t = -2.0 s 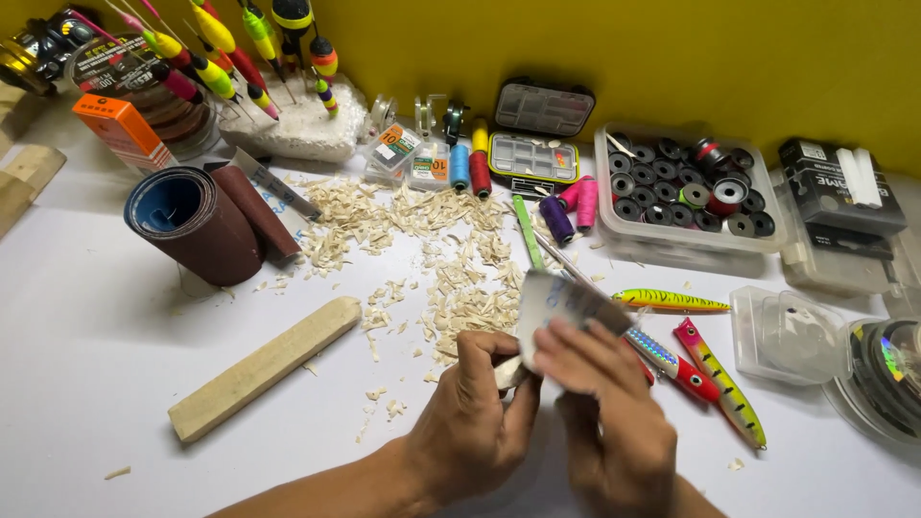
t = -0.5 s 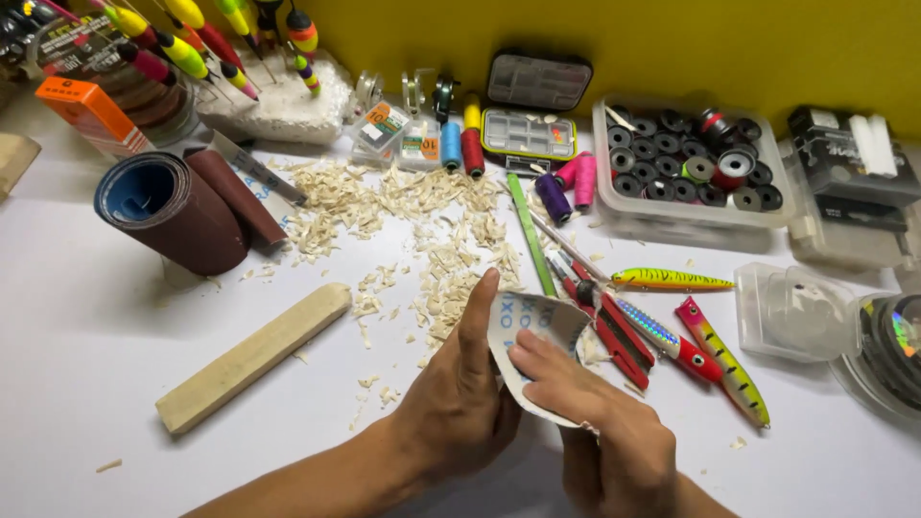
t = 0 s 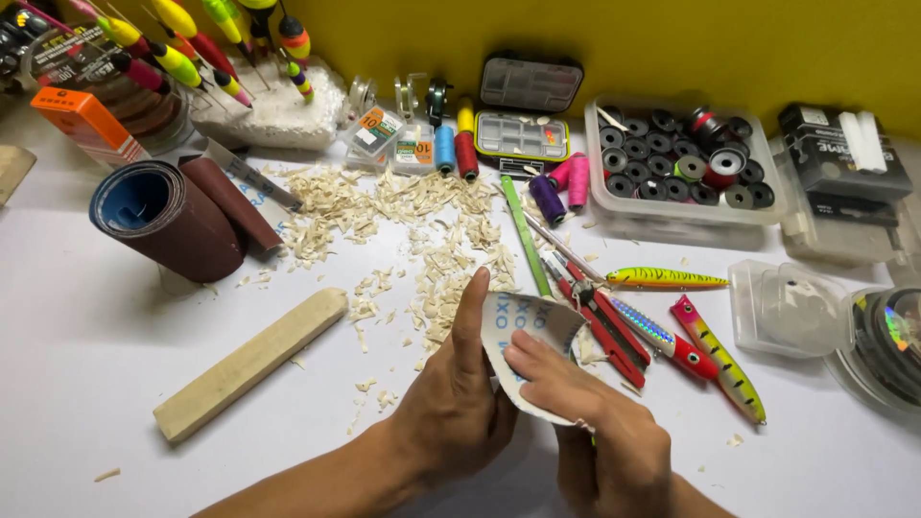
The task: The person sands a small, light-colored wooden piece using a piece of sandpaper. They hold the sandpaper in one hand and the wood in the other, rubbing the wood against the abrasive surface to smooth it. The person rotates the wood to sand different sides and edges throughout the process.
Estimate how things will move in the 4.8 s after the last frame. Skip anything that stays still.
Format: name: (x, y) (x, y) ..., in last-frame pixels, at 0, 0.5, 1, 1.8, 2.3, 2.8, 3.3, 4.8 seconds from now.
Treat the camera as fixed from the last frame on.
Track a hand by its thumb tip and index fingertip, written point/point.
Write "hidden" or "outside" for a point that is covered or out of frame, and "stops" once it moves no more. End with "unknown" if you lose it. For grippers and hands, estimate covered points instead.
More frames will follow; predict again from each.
sandpaper sheet with blue-printed backing: (530, 345) (541, 337) (536, 342) (537, 348) (541, 349) (536, 344) (555, 319) (525, 357)
left hand: (502, 379)/(475, 280) (509, 371)/(474, 277) (523, 373)/(474, 280) (515, 382)/(476, 288) (527, 379)/(484, 285) (521, 378)/(480, 287) (527, 374)/(492, 297) (504, 384)/(497, 382)
right hand: (573, 412)/(525, 390) (584, 406)/(538, 380) (581, 414)/(535, 387) (584, 431)/(535, 397) (586, 426)/(537, 401) (578, 425)/(532, 396) (586, 383)/(549, 354) (555, 419)/(512, 391)

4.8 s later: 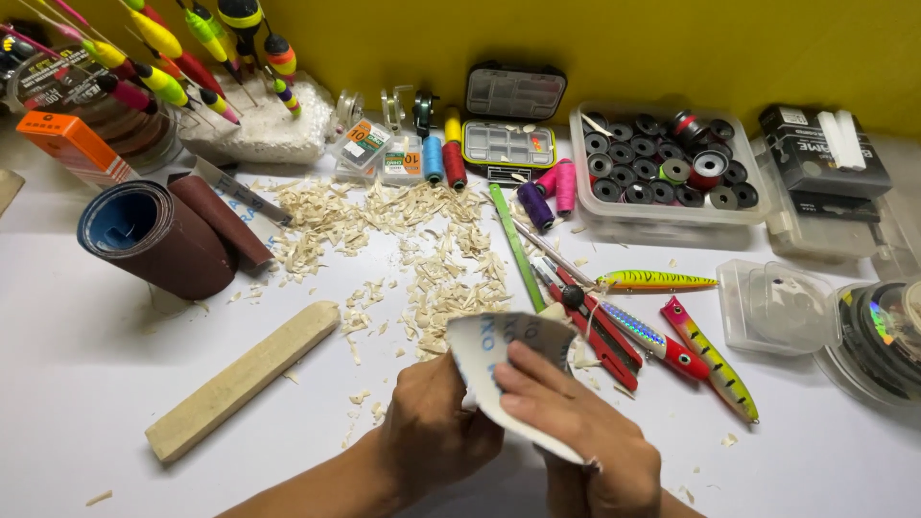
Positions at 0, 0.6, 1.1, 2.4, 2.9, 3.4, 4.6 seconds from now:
sandpaper sheet with blue-printed backing: (512, 367) (526, 332) (523, 339) (575, 304) (576, 309) (581, 308) (577, 315)
small carved light wooden piece: hidden (497, 374) (499, 378) (537, 364) (537, 371) (541, 369) (547, 373)
left hand: (494, 393)/(488, 391) (496, 375)/(493, 376) (496, 382)/(487, 391) (502, 389)/(521, 357) (507, 388)/(523, 360) (508, 389)/(526, 358) (522, 395)/(533, 367)
right hand: (542, 428)/(501, 401) (569, 389)/(533, 368) (575, 398)/(536, 375) (604, 337)/(572, 307) (609, 341)/(593, 314) (614, 345)/(596, 316) (613, 345)/(598, 329)

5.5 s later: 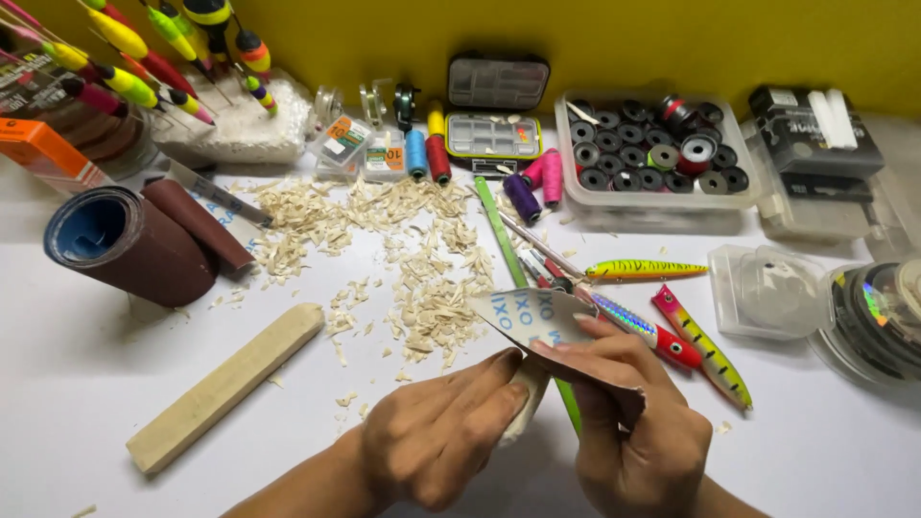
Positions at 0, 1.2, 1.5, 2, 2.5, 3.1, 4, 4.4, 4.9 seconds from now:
sandpaper sheet with blue-printed backing: (551, 331) (545, 330) (543, 339) (541, 344) (539, 352) (576, 319) (552, 290) (557, 283) (528, 293)
small carved light wooden piece: (525, 396) (523, 394) (523, 407) (530, 416) (524, 419) (514, 382) (508, 348) (515, 348) (506, 356)
left hand: (508, 418)/(516, 387) (520, 400)/(519, 381) (520, 413)/(519, 391) (536, 401)/(530, 383) (526, 410)/(528, 388) (499, 411)/(495, 380) (506, 363)/(515, 353) (514, 376)/(525, 360) (511, 377)/(495, 381)
right hand: (576, 372)/(552, 352) (576, 370)/(558, 353) (572, 381)/(549, 361) (565, 381)/(543, 361) (554, 385)/(537, 363) (598, 334)/(581, 332) (575, 337)/(551, 307) (573, 327)/(552, 295) (554, 340)/(526, 316)

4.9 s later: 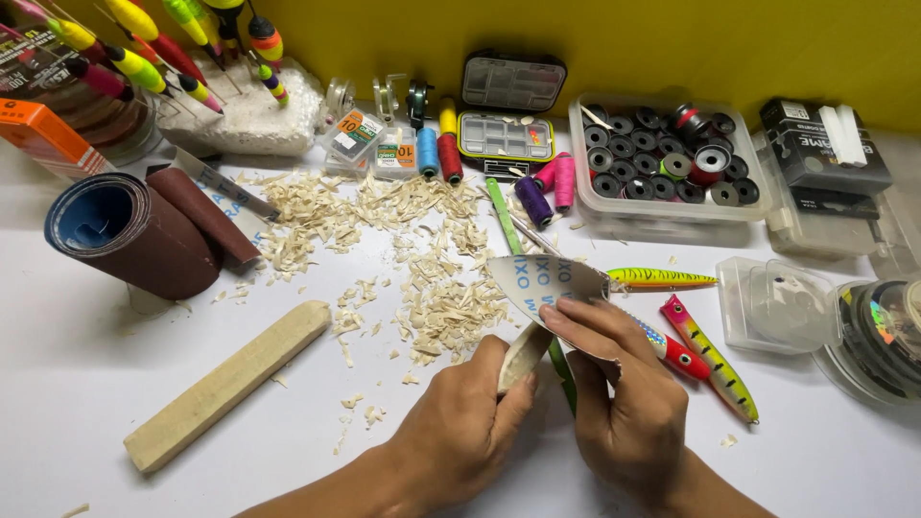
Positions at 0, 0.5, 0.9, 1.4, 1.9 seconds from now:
sandpaper sheet with blue-printed backing: (553, 295) (536, 307) (516, 332) (512, 333) (521, 331)
left hand: (528, 378)/(509, 382) (529, 388)/(509, 373) (529, 400)/(523, 379) (529, 400)/(518, 399) (533, 404)/(525, 395)
right hand: (578, 344)/(550, 318) (569, 349)/(558, 323) (559, 387)/(532, 355) (561, 388)/(526, 357) (569, 397)/(534, 356)

